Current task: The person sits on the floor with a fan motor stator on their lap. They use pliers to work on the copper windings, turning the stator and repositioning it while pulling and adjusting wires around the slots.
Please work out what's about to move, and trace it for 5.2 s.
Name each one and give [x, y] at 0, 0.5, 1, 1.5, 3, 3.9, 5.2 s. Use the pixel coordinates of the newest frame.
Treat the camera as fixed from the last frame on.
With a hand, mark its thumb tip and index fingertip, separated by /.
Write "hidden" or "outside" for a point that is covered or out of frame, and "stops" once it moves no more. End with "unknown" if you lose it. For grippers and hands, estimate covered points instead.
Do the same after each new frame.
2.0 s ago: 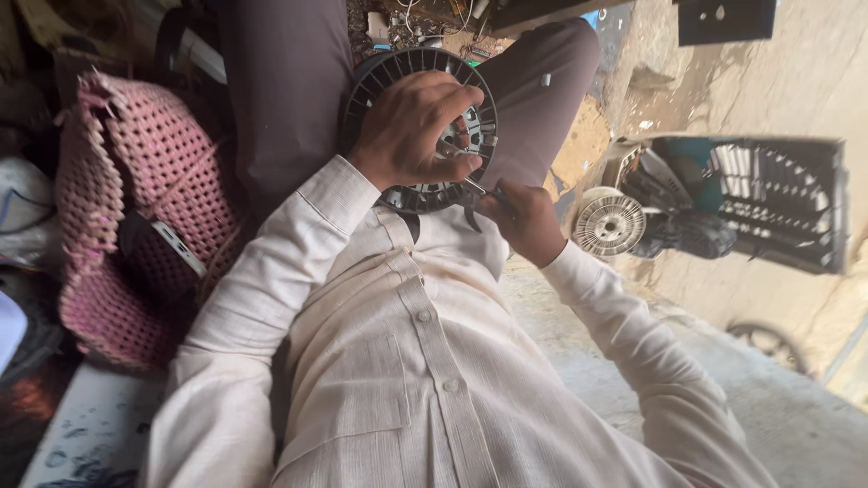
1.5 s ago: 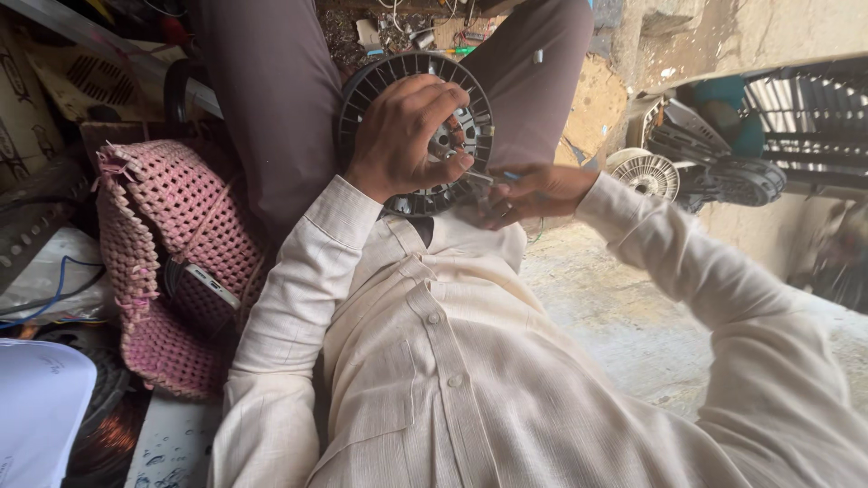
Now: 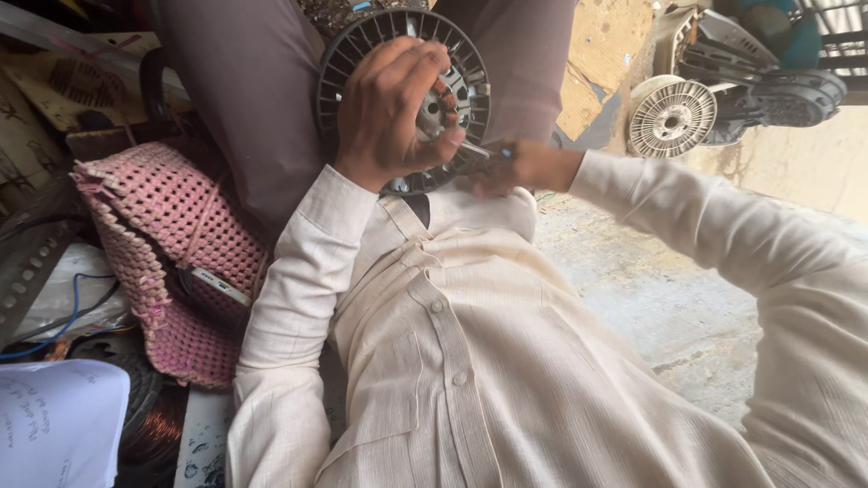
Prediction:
left hand: [468, 127]/[444, 59] [466, 126]/[442, 61] [469, 133]/[442, 52] [459, 128]/[435, 53] [464, 136]/[441, 58] [469, 151]/[441, 67] [447, 143]/[393, 62]
right hand: [483, 191]/[476, 177] [498, 191]/[486, 181] [470, 190]/[481, 181] [475, 179]/[482, 156] [497, 170]/[473, 153] [483, 198]/[480, 186] [494, 170]/[493, 160]

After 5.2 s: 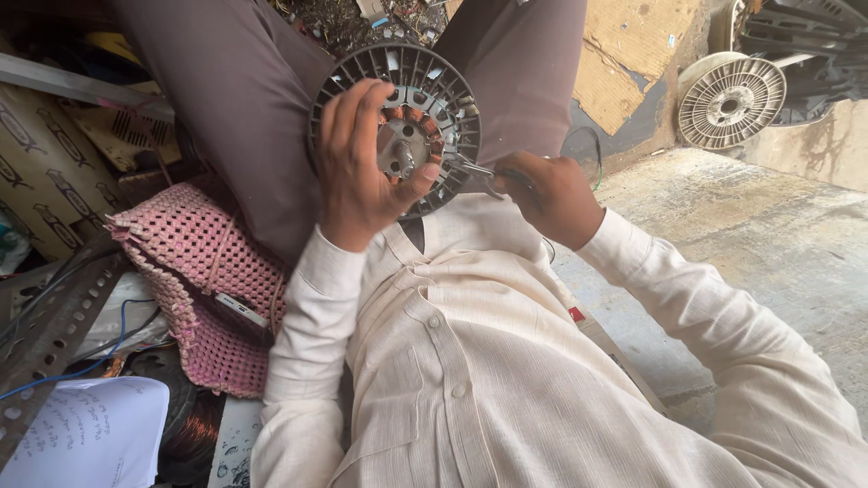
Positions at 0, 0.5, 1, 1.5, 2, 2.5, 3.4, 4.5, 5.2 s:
metal pliers with blue grip: [491, 174] [483, 168] [495, 170] [500, 214] [556, 210] [607, 181] [497, 152] [498, 184] [488, 191]
left hand: [437, 169]/[387, 90] [442, 170]/[431, 87] [441, 171]/[425, 91] [431, 165]/[413, 98] [430, 164]/[414, 96] [437, 160]/[418, 93] [449, 157]/[430, 82] [447, 172]/[426, 87] [443, 181]/[422, 97]
right hand: [503, 184]/[500, 174] [493, 166]/[488, 160] [510, 171]/[508, 164] [535, 227]/[539, 234] [544, 200]/[541, 200] [593, 182]/[594, 184] [503, 158]/[498, 152] [503, 211]/[492, 169] [498, 210]/[487, 200]

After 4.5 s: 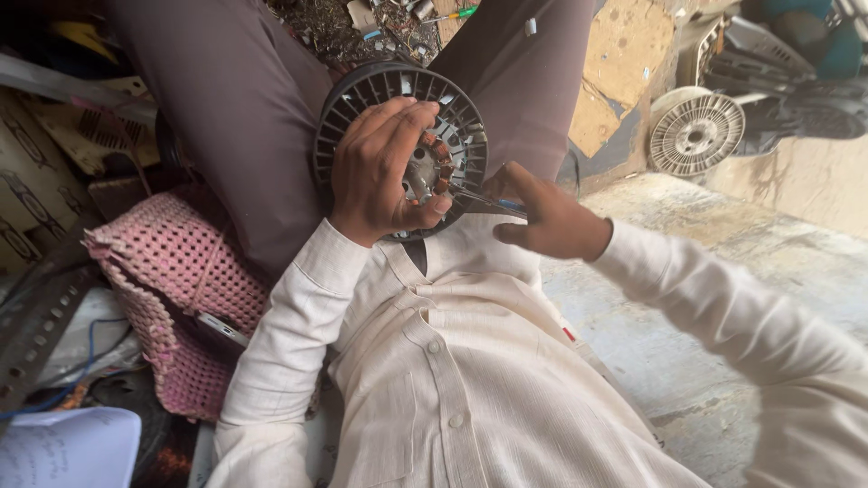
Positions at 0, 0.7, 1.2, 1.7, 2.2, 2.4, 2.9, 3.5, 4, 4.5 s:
metal pliers with blue grip: [494, 205] [481, 210] [460, 201] [473, 189] [472, 192] [474, 194] [481, 197] [503, 187] [498, 188] [488, 193]
left hand: [454, 195]/[432, 108] [450, 204]/[427, 117] [432, 192]/[415, 104] [432, 191]/[413, 112] [440, 191]/[421, 105] [446, 189]/[427, 100] [450, 186]/[432, 103] [464, 181]/[438, 102] [465, 182]/[440, 103] [455, 185]/[434, 98]
right hand: [498, 232]/[489, 190] [491, 230]/[479, 219] [462, 217]/[470, 202] [483, 204]/[487, 194] [487, 208]/[491, 207] [487, 209]/[485, 200] [490, 205]/[496, 204] [498, 218]/[490, 186] [497, 215]/[492, 201] [480, 208]/[493, 192]

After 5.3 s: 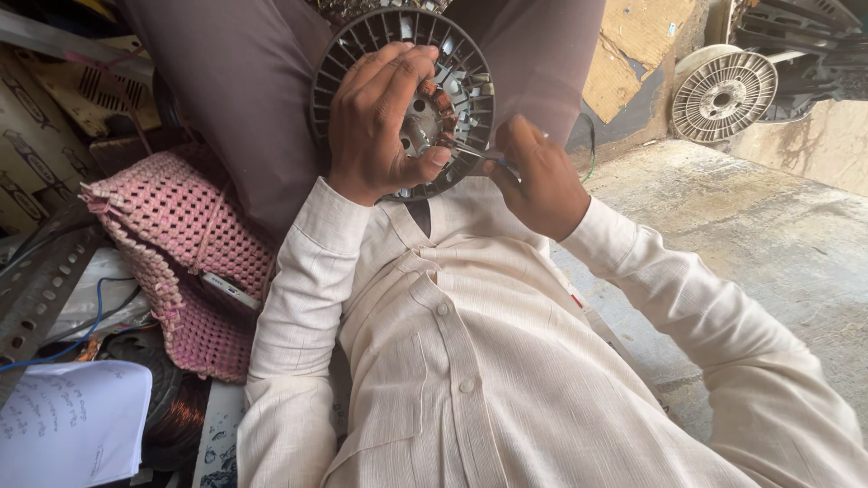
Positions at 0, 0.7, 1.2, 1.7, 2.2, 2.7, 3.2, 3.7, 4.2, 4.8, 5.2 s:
fan motor stator with copper windings: [412, 121] [414, 116] [408, 115] [384, 114] [386, 111] [417, 107] stops
metal pliers with blue grip: [494, 157] [519, 147] [489, 148] [435, 144] [446, 122] [487, 133] [490, 130] [492, 135] [495, 135] [500, 133] [505, 140]
left hand: [453, 150]/[430, 65] [454, 141]/[414, 57] [449, 148]/[422, 43] [398, 140]/[396, 42] [396, 124]/[399, 37] [446, 128]/[438, 41] [453, 125]/[442, 39] [460, 132]/[444, 51] stops
right hand: [488, 163]/[504, 143] [507, 159]/[518, 151] [495, 161]/[486, 145] [443, 146]/[441, 135] [460, 150]/[452, 136] [486, 148]/[475, 137] [491, 136]/[486, 130] [493, 142]/[489, 138] [492, 148]/[489, 133] [505, 145]/[496, 135] [498, 150]/[496, 135]

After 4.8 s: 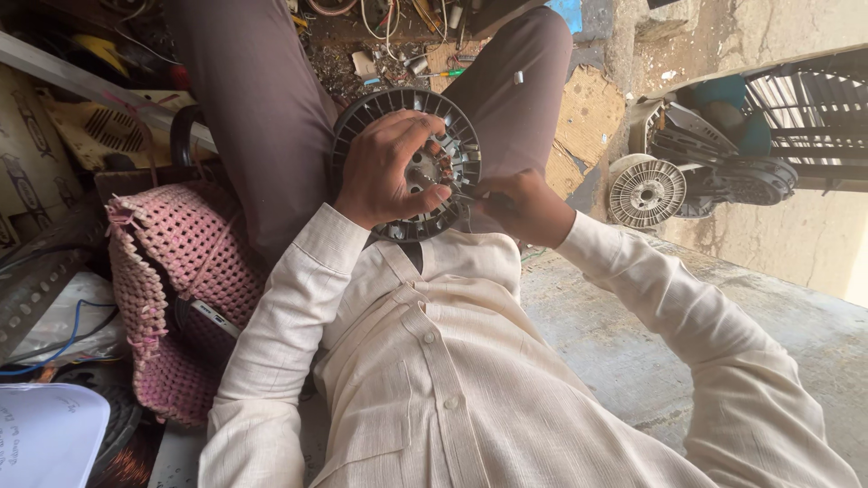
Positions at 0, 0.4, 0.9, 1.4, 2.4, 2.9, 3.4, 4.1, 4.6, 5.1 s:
fan motor stator with copper windings: [416, 169] [418, 168] [417, 170] [417, 171] [416, 182] [410, 170] [409, 170] [414, 166] [415, 168] [433, 157]
metal pliers with blue grip: [477, 198] [481, 204] [485, 202] [478, 203] [465, 231] [455, 217] [468, 214] [468, 202] [474, 203] [498, 194]
left hand: [453, 191]/[440, 129] [453, 189]/[440, 127] [452, 192]/[438, 127] [450, 194]/[435, 135] [447, 218]/[432, 137] [429, 195]/[423, 130] [430, 188]/[417, 138] [442, 187]/[429, 134] [453, 186]/[439, 126] [472, 179]/[457, 114]
right hand: [482, 208]/[474, 199] [474, 213]/[473, 200] [497, 221]/[466, 203] [501, 235]/[469, 224] [457, 256]/[457, 246] [454, 242]/[466, 221] [479, 229]/[468, 209] [472, 212]/[458, 201] [477, 208]/[472, 198] [499, 188]/[495, 186]

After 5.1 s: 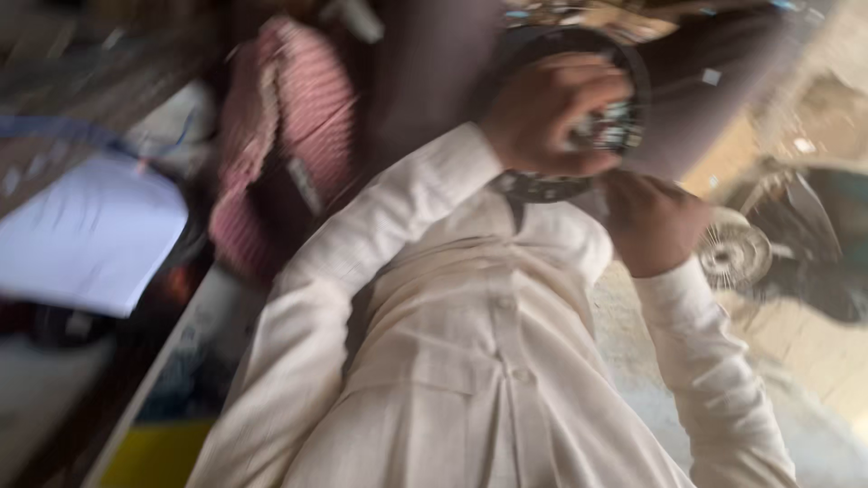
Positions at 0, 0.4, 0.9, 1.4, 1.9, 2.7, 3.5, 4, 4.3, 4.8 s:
fan motor stator with copper windings: [576, 122] [595, 112] [559, 125] [556, 122] [548, 120] [543, 114] [547, 140] [550, 133] stops
metal pliers with blue grip: [606, 190] [645, 185] [584, 193] [590, 177] [567, 159] [557, 152] [534, 214] [549, 199] [557, 201] [557, 205]
left hand: [611, 163]/[622, 88] [640, 154]/[643, 85] [598, 165]/[603, 97] [588, 163]/[586, 103] [572, 145]/[584, 78] [568, 138]/[582, 73] [565, 181]/[580, 102] [567, 167]/[584, 87] [563, 168]/[578, 91] [566, 171]/[578, 95]
right hand: [610, 184]/[608, 180] [627, 184]/[648, 173] [581, 225]/[566, 197] [587, 190]/[589, 184] [567, 174]/[576, 170] [550, 188]/[547, 163] [528, 228]/[536, 226] [542, 207]/[560, 200] [551, 209]/[562, 204] [541, 205]/[568, 202]

